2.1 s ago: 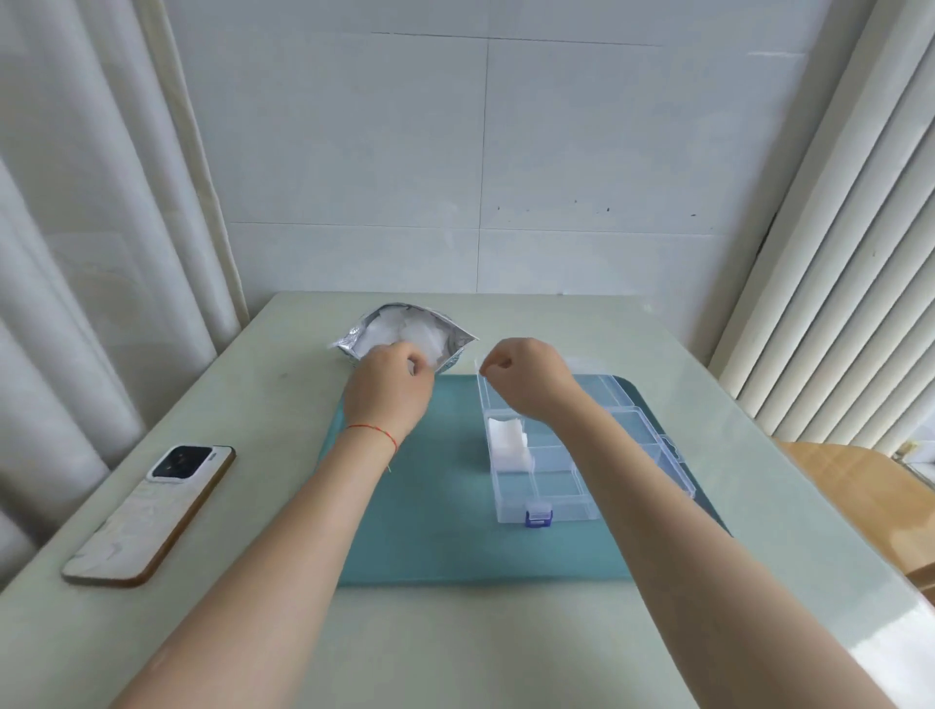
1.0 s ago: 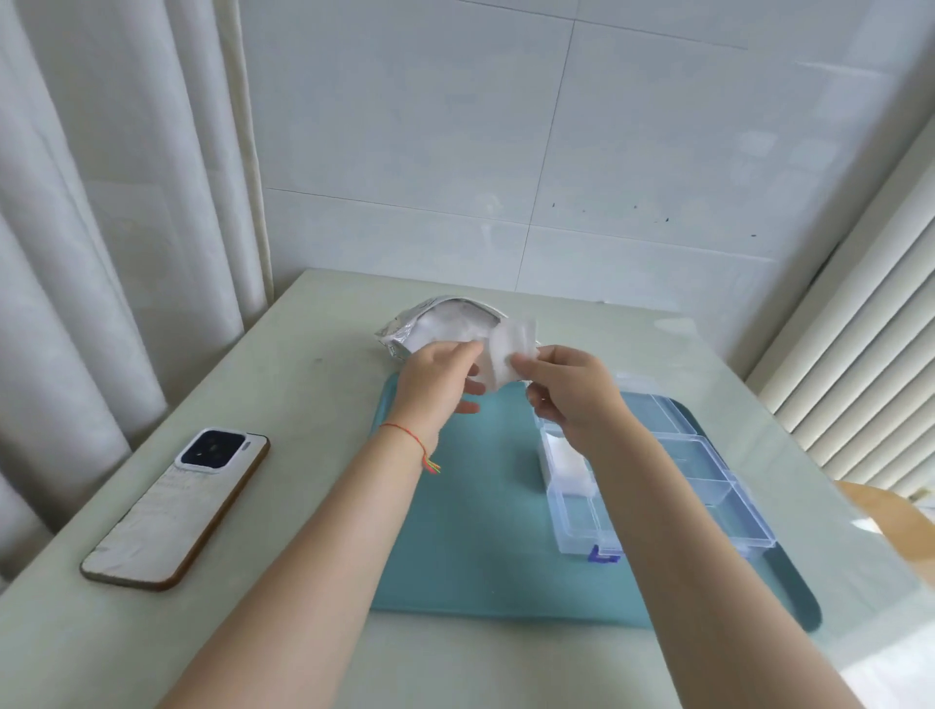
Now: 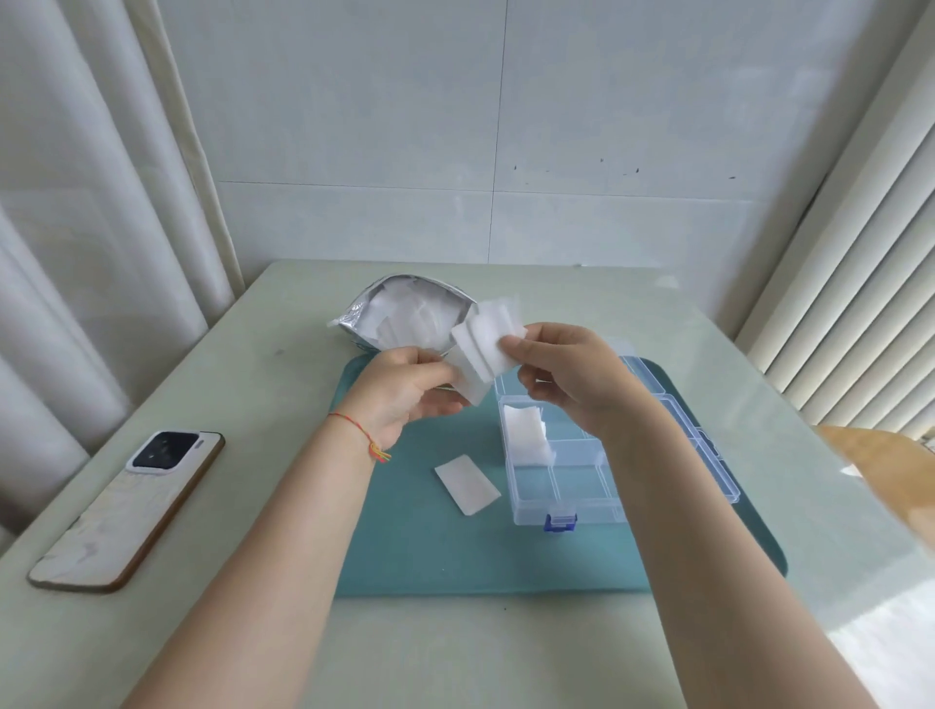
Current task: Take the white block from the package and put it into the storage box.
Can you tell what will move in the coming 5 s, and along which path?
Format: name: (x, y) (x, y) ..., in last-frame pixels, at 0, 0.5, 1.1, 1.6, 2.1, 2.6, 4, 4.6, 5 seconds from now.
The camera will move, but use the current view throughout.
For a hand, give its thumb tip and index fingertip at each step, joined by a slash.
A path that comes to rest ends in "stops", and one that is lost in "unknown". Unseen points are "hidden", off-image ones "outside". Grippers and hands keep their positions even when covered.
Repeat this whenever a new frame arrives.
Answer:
silver foil pouch: (405, 313) (405, 313) (405, 313) (405, 313) (405, 313) (405, 313) (421, 352) (415, 392) (409, 403)
stack of white pads: (484, 346) (474, 347) (426, 401) (428, 399) (452, 372) (490, 367) (412, 404) (409, 476) (500, 451)
single white pad: (467, 484) (467, 484) (462, 488) (458, 486) (452, 373) hidden hidden hidden hidden
left hand: (459, 375)/(458, 369) (454, 332)/(471, 336) (413, 398)/(413, 382) (415, 410)/(418, 404) (433, 378)/(450, 370) (468, 357)/(488, 359) (400, 401)/(374, 425) (393, 463)/(400, 476) (493, 434)/(502, 432)
right hand: (502, 344)/(518, 352) (493, 348)/(518, 346) (456, 475)/(444, 444) (469, 462)/(464, 454) (473, 364)/(480, 364) (504, 365)/(513, 367) (494, 362)/(499, 359) (522, 402)/(501, 383) (512, 428)/(528, 439)

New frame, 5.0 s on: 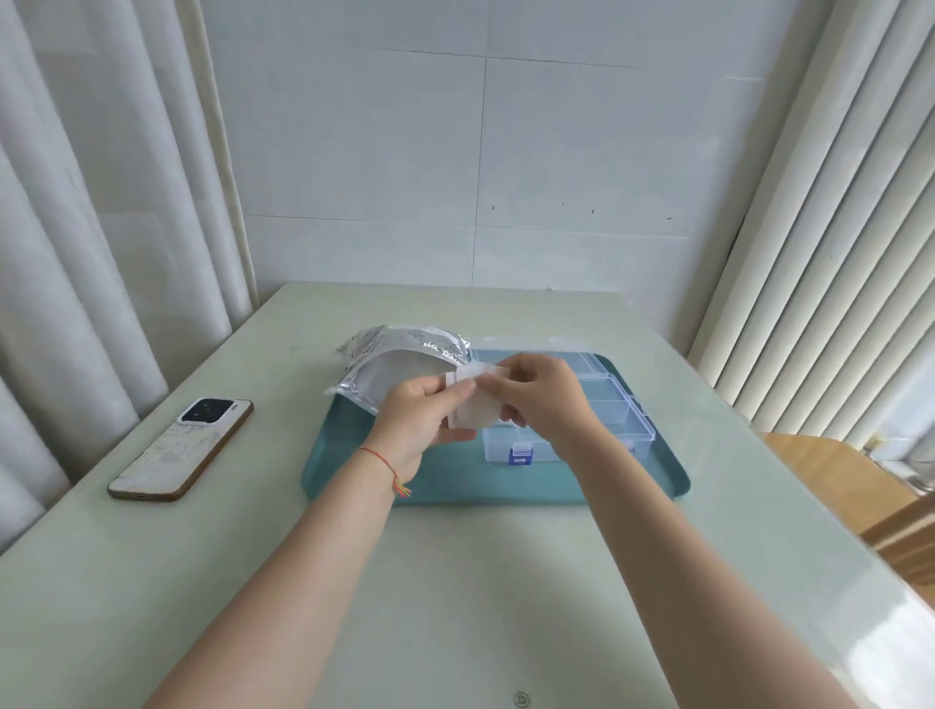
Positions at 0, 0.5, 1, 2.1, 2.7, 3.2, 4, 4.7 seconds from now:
stack of white pads: (475, 398) (470, 407) (490, 421) (489, 421) (483, 414) (480, 404) (473, 406) (476, 437)
left hand: (469, 384)/(476, 386) (459, 401)/(470, 400) (469, 417)/(487, 421) (477, 416)/(492, 415) (470, 416)/(486, 407) (463, 413)/(467, 411) (472, 398)/(489, 400) (500, 411)/(512, 401)
right hand: (483, 378)/(496, 389) (542, 376)/(535, 386) (510, 401)/(515, 408) (503, 392)/(505, 392) (505, 407)/(505, 409) (514, 399)/(510, 402) (493, 405)/(500, 411) (449, 471)/(453, 401)

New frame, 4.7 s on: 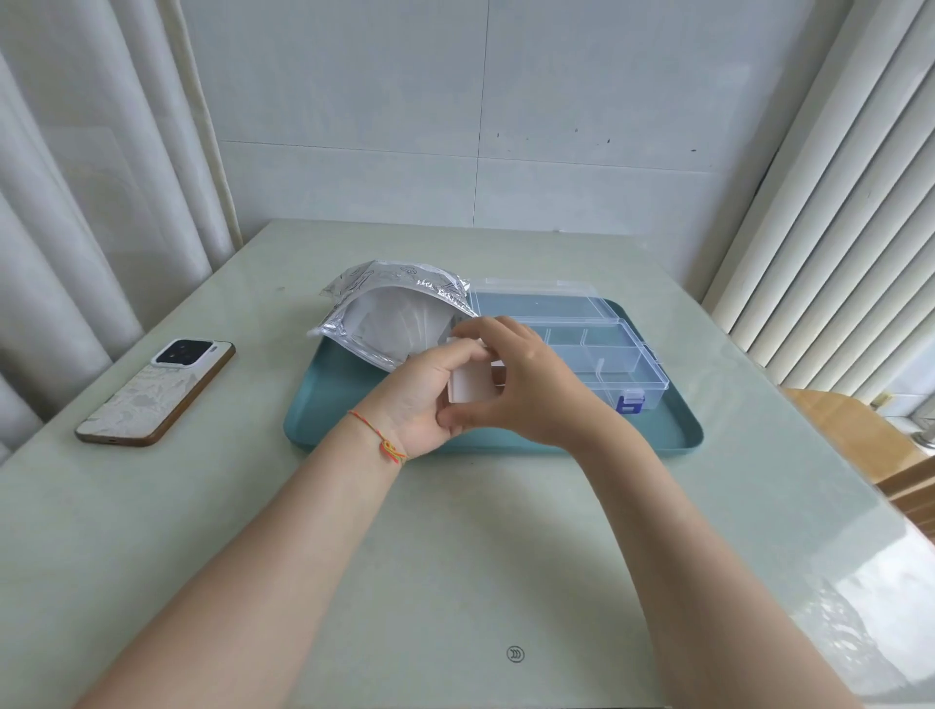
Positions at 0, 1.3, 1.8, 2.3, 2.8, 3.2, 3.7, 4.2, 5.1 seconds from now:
stack of white pads: (470, 380) (474, 383) (499, 339) (510, 323) (498, 345) stops
left hand: (499, 354)/(512, 343) (514, 367)/(514, 357) (540, 382)/(550, 349) (484, 366)/(479, 376) (488, 369)/(483, 383) (427, 313)/(421, 328) (373, 322)/(368, 286) (364, 325)/(378, 321) (411, 347)/(421, 304)
right hand: (440, 417)/(447, 342) (452, 413)/(444, 329) (504, 345)/(499, 339) (526, 316)/(534, 308) (505, 336)/(504, 331) (489, 302)/(494, 320) (405, 326)/(419, 317) (419, 329)/(433, 337) (431, 329)/(442, 336)

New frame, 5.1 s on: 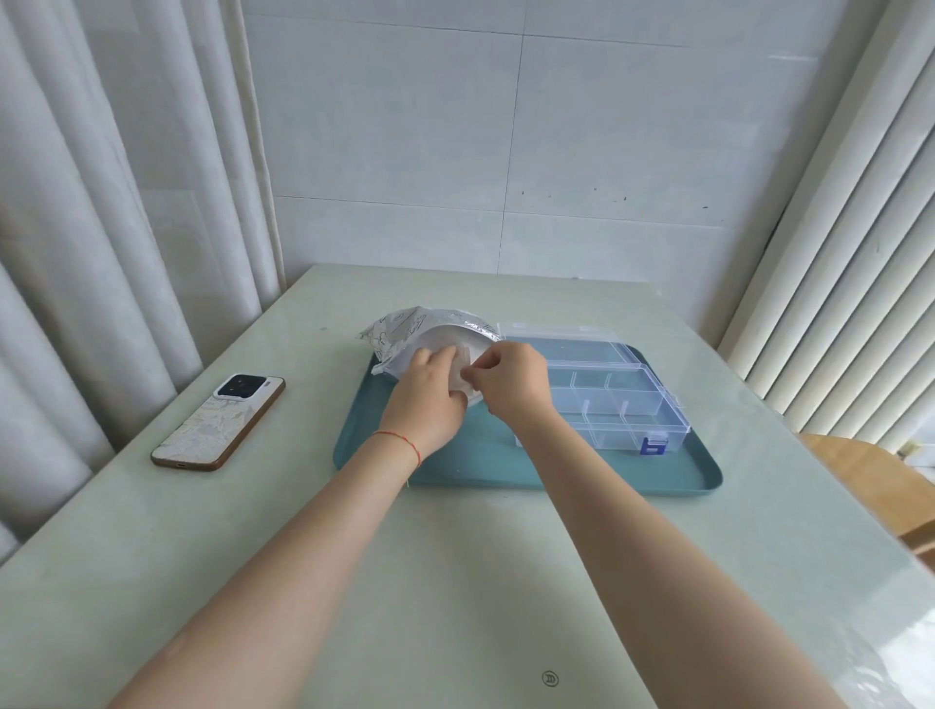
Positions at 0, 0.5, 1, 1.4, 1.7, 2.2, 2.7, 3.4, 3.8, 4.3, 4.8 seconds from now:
stack of white pads: hidden hidden (466, 377) (469, 374) (462, 381) (439, 398) (415, 391) (421, 392) (462, 392) (453, 397) (409, 406)
left hand: (449, 388)/(458, 348) (448, 382)/(451, 358) (449, 378)/(448, 341) (462, 368)/(464, 378) (458, 386)/(459, 392) (432, 397)/(437, 399) (406, 394)/(415, 398) (415, 397)/(423, 395) (449, 400)/(472, 388) (434, 386)/(457, 388) (400, 395)/(417, 390)
right hand: (467, 371)/(477, 378) (473, 373)/(481, 378) (502, 364)/(495, 364) (483, 372)/(491, 370) (438, 434)/(451, 348) (470, 372)/(466, 358) (448, 357)/(453, 350) (489, 357)/(488, 355) (485, 378)/(489, 373) (476, 381)/(477, 387) (442, 362)/(446, 376)

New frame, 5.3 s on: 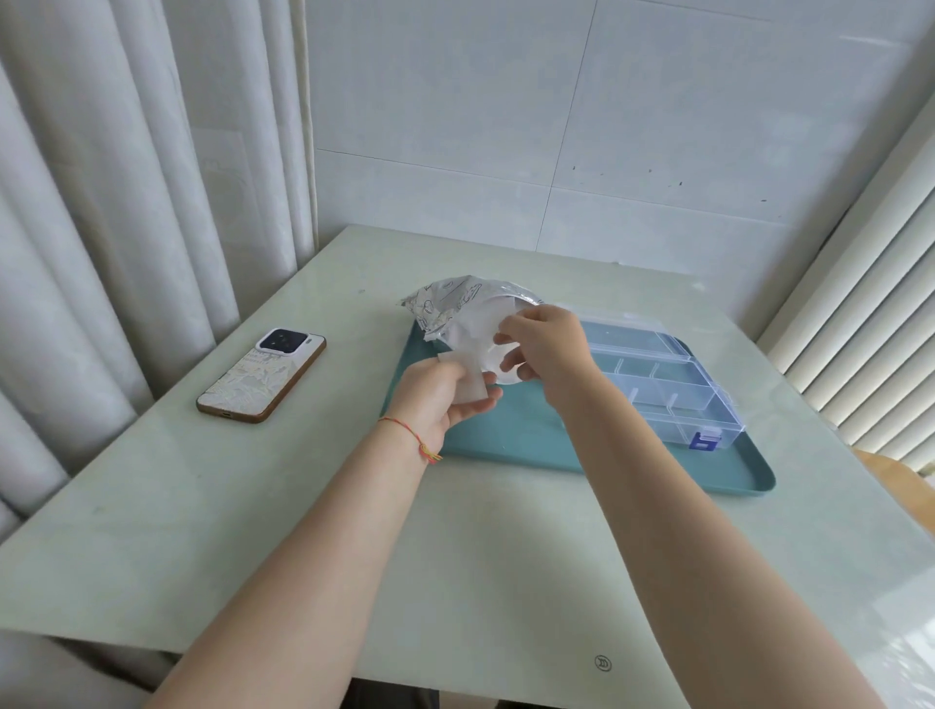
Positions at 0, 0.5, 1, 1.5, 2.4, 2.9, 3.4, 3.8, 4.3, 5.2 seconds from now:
stack of white pads: (465, 377) (489, 389) (477, 391) (486, 383) (488, 357) (467, 387) (462, 392) (465, 387) (466, 390) (480, 373)
left hand: (468, 374)/(482, 365) (469, 334)/(517, 372) (489, 367)/(510, 363) (487, 370)/(505, 365) (484, 331)/(508, 336) (466, 325)/(487, 357) (453, 321)/(499, 356) (458, 315)/(502, 354) (458, 310)/(505, 356) (471, 365)/(475, 364)
right hand: (511, 333)/(510, 335) (520, 371)/(522, 380) (485, 376)/(487, 343) (476, 409)/(482, 350) (467, 387)/(498, 339) (458, 422)/(471, 355) (452, 427)/(467, 358) (458, 419)/(452, 345) (455, 426)/(452, 342) (526, 353)/(519, 348)

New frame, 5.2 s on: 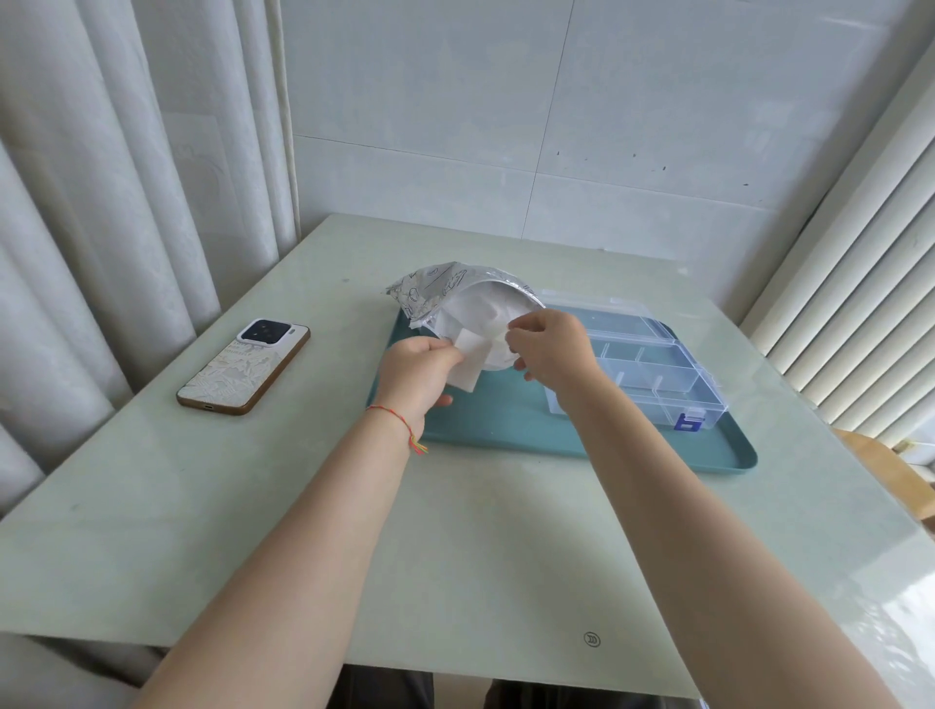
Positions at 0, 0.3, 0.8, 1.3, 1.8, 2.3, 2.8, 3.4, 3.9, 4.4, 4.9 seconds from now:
stack of white pads: (467, 360) (458, 353) (454, 350) (489, 350) (533, 328) (524, 332) (529, 339) (529, 347) (525, 349) (528, 349) (467, 341)
left hand: (459, 352)/(463, 351) (448, 349)/(447, 346) (444, 354)/(448, 350) (478, 358)/(495, 343) (514, 347)/(541, 327) (505, 329)/(526, 326) (495, 340)/(515, 333) (511, 340)/(531, 344) (509, 348)/(532, 346) (508, 343)/(534, 340) (453, 345)/(473, 344)
right hand: (514, 339)/(506, 334) (507, 337)/(510, 343) (507, 320)/(511, 322) (549, 339)/(553, 335) (566, 346)/(570, 344) (550, 351)/(553, 350) (555, 343)/(560, 355) (542, 353)/(547, 363) (548, 355)/(554, 370) (545, 358)/(558, 375) (543, 352)/(543, 344)

